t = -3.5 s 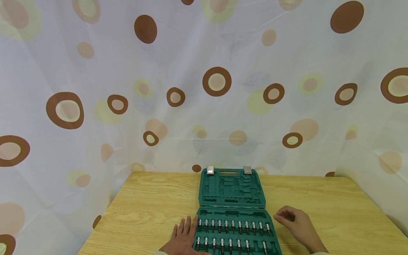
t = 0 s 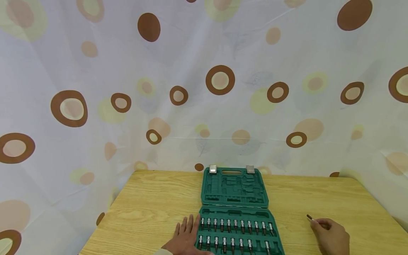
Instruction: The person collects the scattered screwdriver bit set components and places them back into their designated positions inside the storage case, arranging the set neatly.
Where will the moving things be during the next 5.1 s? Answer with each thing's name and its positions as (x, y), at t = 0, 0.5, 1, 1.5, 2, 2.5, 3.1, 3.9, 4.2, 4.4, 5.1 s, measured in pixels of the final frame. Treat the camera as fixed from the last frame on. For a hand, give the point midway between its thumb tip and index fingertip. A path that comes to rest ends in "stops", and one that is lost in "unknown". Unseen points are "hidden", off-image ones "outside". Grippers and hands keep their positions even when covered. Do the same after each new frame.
chrome and black bit socket: (311, 219) (308, 219) (294, 218) (283, 218) (274, 224) (267, 230) (262, 237) (260, 244) (259, 247) stops
right hand: (313, 216) (310, 215) (297, 212) (286, 212) (278, 217) (270, 222) (264, 229) (260, 235) stops

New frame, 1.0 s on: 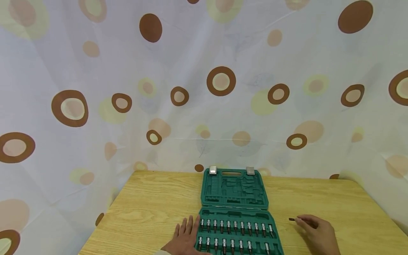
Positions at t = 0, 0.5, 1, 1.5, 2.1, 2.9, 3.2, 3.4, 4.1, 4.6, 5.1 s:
chrome and black bit socket: (294, 220) (283, 220) (274, 226) (267, 231) (262, 239) (259, 246) (259, 248) stops
right hand: (296, 214) (285, 214) (278, 219) (270, 223) (264, 231) (260, 237) stops

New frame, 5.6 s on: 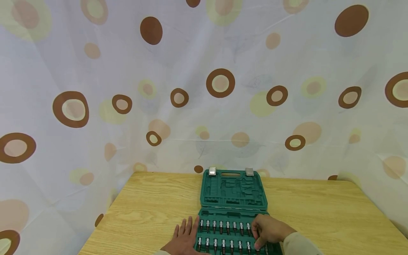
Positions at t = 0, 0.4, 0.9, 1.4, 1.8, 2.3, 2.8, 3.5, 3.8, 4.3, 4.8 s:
right hand: (258, 237) (258, 236) (258, 236) (258, 235) (258, 236) (258, 236) (259, 217) (270, 191) (269, 191) (267, 193) (266, 195)

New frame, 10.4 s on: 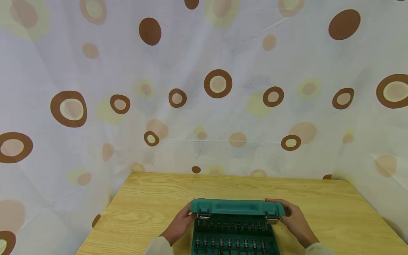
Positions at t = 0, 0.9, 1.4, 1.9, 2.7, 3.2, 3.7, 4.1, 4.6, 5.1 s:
left hand: (203, 200) (208, 210) (208, 223) (206, 229) (208, 232) (207, 234) (209, 236) (217, 241) (221, 243) (220, 242)
right hand: (273, 203) (268, 211) (269, 224) (277, 230) (274, 235) (273, 237) (275, 239) (257, 244) (255, 244) unknown

